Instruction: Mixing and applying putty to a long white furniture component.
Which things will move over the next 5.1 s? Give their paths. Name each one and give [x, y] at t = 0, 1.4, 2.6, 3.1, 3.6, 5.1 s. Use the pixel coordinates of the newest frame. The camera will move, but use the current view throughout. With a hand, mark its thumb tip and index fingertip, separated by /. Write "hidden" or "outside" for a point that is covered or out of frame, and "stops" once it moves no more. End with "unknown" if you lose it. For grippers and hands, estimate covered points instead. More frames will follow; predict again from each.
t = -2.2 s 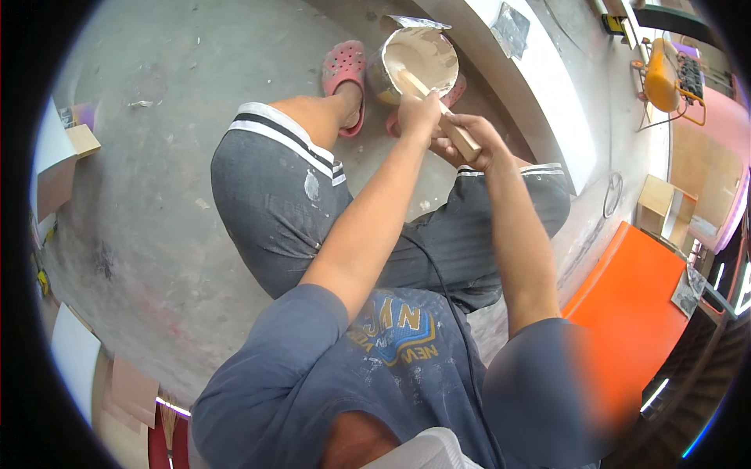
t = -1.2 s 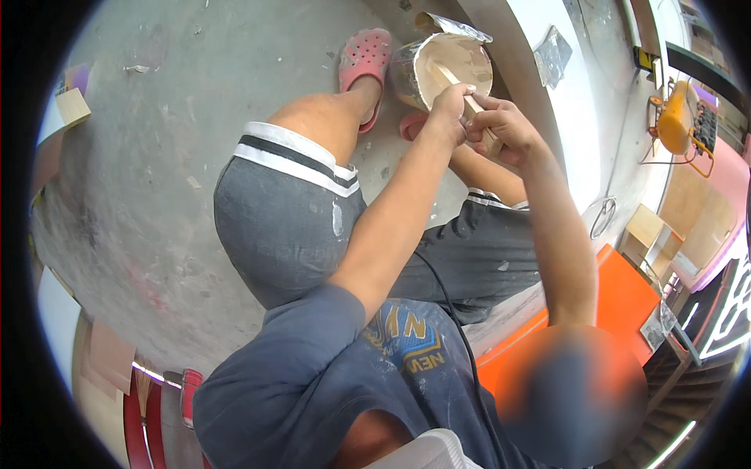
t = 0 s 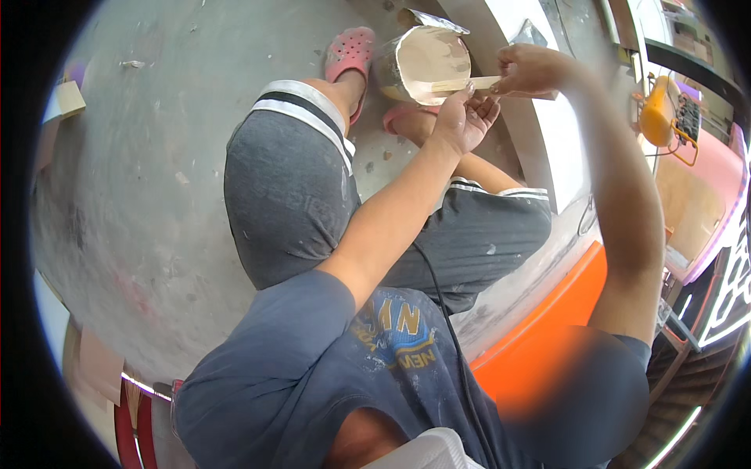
wooden stirring stick: [483, 84] [451, 70] [437, 109] [449, 105] [453, 79] [476, 104]
left hand: [469, 85]/[477, 87] [455, 59]/[481, 63] [445, 102]/[444, 110] [469, 116]/[454, 112] [469, 76]/[469, 84] [479, 89]/[481, 99]
right hand: [515, 98]/[513, 78] [472, 92]/[466, 83] [468, 148]/[456, 137] [461, 157]/[473, 135] [482, 115]/[484, 106] [485, 117]/[492, 121]

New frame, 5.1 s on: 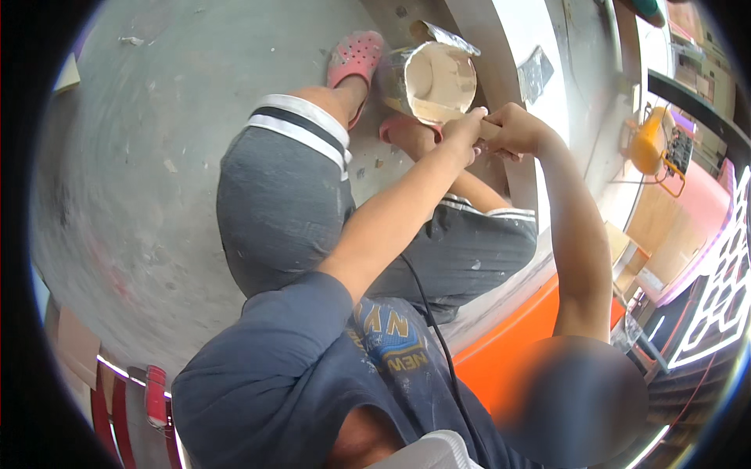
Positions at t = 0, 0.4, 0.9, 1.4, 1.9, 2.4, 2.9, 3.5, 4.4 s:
wooden stirring stick: [479, 128] [443, 127] [445, 134] [481, 118] [444, 91] [472, 91] [466, 114] [461, 91] [475, 95]
left hand: [484, 111]/[483, 121] [460, 127]/[454, 131] [463, 134]/[451, 131] [483, 127]/[483, 126] [461, 90]/[468, 95] [488, 88]/[493, 95] [482, 107]/[494, 116] [467, 77]/[478, 78] [484, 89]/[491, 92]
right hand: [487, 144]/[494, 148] [450, 155]/[445, 136] [466, 164]/[458, 156] [487, 167]/[497, 165] [474, 123]/[477, 120] [499, 124]/[497, 121] [512, 150]/[508, 140] [496, 106]/[491, 105] [496, 106]/[507, 108]

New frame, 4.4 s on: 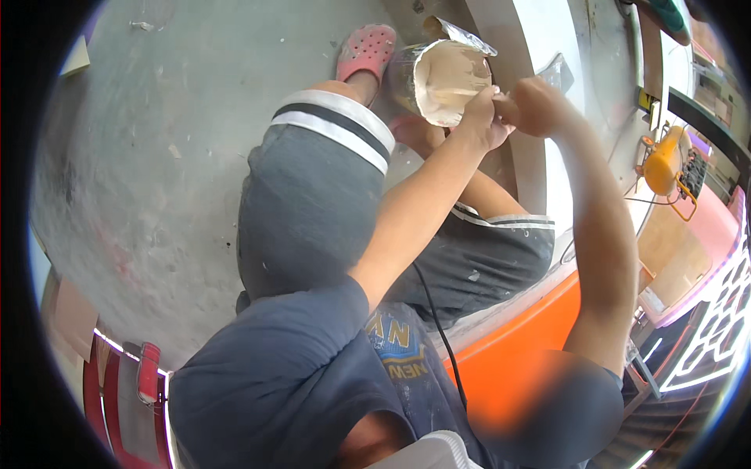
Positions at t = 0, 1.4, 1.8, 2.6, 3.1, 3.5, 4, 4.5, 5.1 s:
wooden stirring stick: [488, 96] [470, 123] [449, 126] [464, 139] [482, 122] [449, 74] [468, 86] [489, 112] [456, 104]
left hand: [498, 91]/[506, 94] [490, 111]/[488, 119] [457, 127]/[460, 131] [470, 131]/[468, 131] [502, 131]/[494, 139] [472, 74]/[486, 84] [482, 90]/[489, 95] [508, 118]/[509, 127] [476, 99]/[482, 102]
right hand: [510, 109]/[521, 112] [486, 148]/[500, 157] [451, 174]/[448, 175] [473, 182]/[468, 167] [492, 179]/[501, 176] [477, 114]/[477, 106] [494, 141]/[489, 128] [519, 173]/[516, 160] [498, 137]/[497, 136]

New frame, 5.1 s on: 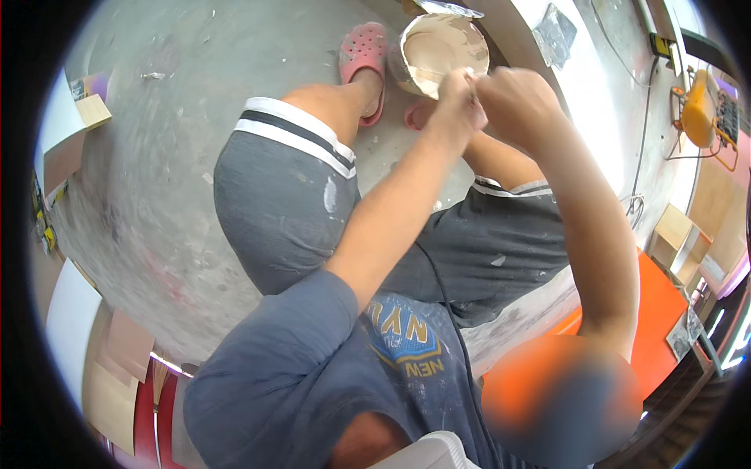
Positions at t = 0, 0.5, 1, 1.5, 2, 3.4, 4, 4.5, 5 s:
wooden stirring stick: [452, 79] [457, 49] [474, 73] [458, 97] [460, 97] [472, 90] [492, 133] [473, 127] [447, 109]
open metal can of putty: [440, 56] [440, 56] [440, 56] [440, 56] [440, 56] [442, 69] [432, 81] [440, 84] [440, 84]
left hand: [475, 70]/[481, 71] [488, 45]/[487, 55] [503, 58]/[514, 67] [480, 97]/[479, 99] [469, 94]/[450, 95] [420, 12]/[414, 11] [386, 53]/[392, 42] [409, 104]/[420, 71] [468, 130]/[472, 117]
right hand: [500, 100]/[499, 99] [506, 78]/[502, 71] [512, 77]/[526, 82] [482, 126]/[475, 116] [474, 147]/[484, 137] [492, 120]/[486, 109] [503, 169]/[520, 157] [487, 161]/[494, 151] [474, 145]/[469, 129]

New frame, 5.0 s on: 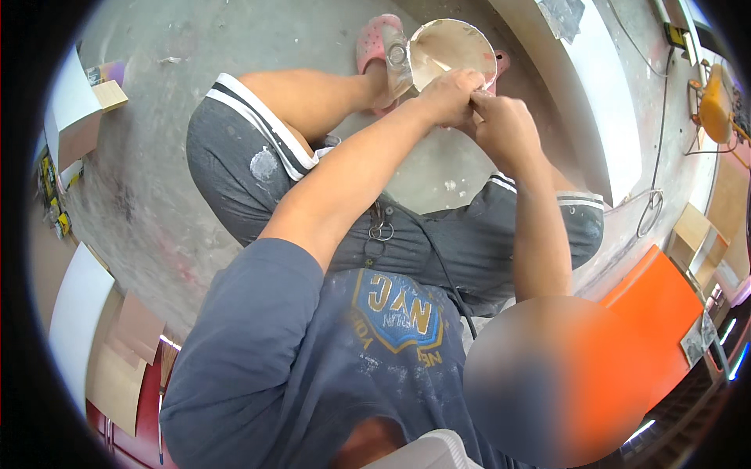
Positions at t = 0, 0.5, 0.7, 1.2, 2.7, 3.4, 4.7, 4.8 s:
wooden stirring stick: [455, 82] [477, 83] [478, 92] [465, 58] [470, 113] [474, 103] [484, 101] [480, 104]
left hand: [478, 104]/[481, 91] [507, 108]/[507, 103] [500, 113]/[500, 108] [514, 75]/[509, 73] [463, 124]/[479, 117] [467, 99]/[473, 84] [511, 126]/[502, 103] [500, 123]/[497, 105]
right hand: [483, 114]/[478, 100] [507, 119]/[503, 102] [510, 115]/[505, 107] [514, 84]/[505, 75] [486, 137]/[485, 129] [493, 144]/[502, 141] [517, 123]/[508, 111] [505, 129]/[499, 118]

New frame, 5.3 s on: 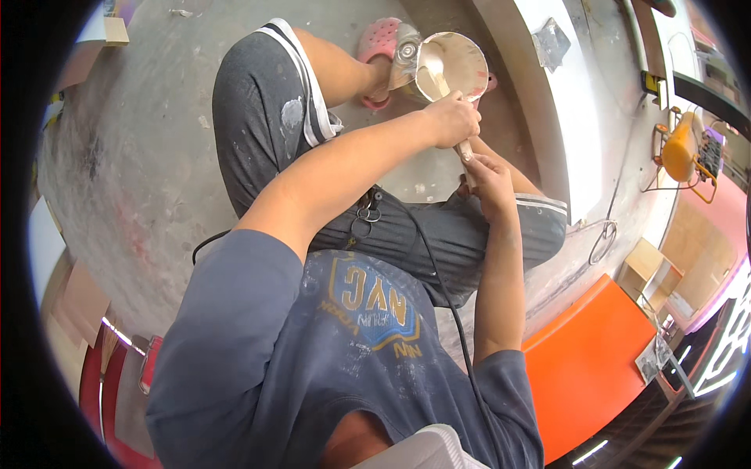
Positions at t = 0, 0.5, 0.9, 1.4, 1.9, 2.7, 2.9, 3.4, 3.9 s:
wooden stirring stick: [455, 123] [468, 112] [482, 95] [475, 97] [478, 103] [483, 113] [490, 116] [492, 116] [503, 118]
left hand: [460, 135]/[459, 134] [466, 139]/[473, 132] [503, 140]/[502, 135] [520, 117]/[516, 115] [506, 86]/[497, 83] [495, 131]/[497, 128] [496, 138]/[498, 136] [494, 141]/[495, 140] [498, 123]/[505, 121]
right hand: [466, 163]/[462, 155] [477, 156]/[487, 145] [499, 154]/[504, 136] [527, 125]/[524, 117] [505, 71]/[506, 75] [514, 151]/[518, 144] [512, 151]/[516, 157] [506, 156]/[511, 163] [518, 134]/[520, 132]

